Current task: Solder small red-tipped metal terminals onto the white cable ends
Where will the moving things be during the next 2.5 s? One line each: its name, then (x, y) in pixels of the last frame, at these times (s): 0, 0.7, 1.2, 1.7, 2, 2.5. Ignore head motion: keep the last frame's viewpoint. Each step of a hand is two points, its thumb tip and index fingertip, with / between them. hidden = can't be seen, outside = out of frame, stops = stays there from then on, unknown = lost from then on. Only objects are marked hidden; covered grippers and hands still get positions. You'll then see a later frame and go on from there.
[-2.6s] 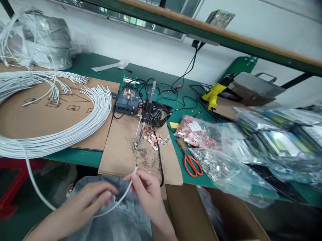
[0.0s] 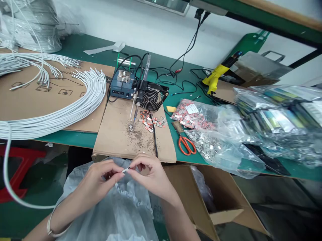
white cable: (13, 195) (58, 174) (128, 135) (100, 148) (93, 148) (97, 144)
small red-tipped metal terminal: hidden hidden hidden (166, 124) (160, 124) (137, 123)
left hand: (123, 172)/(125, 177) (135, 162)/(132, 168) (131, 136)/(128, 141) (128, 130)/(128, 133) (129, 124)/(128, 127) (132, 124)/(133, 128)
right hand: (127, 169)/(127, 172) (136, 157)/(138, 163) (164, 130)/(161, 130) (165, 125)/(167, 125) (164, 123)/(164, 122) (136, 122)/(136, 124)

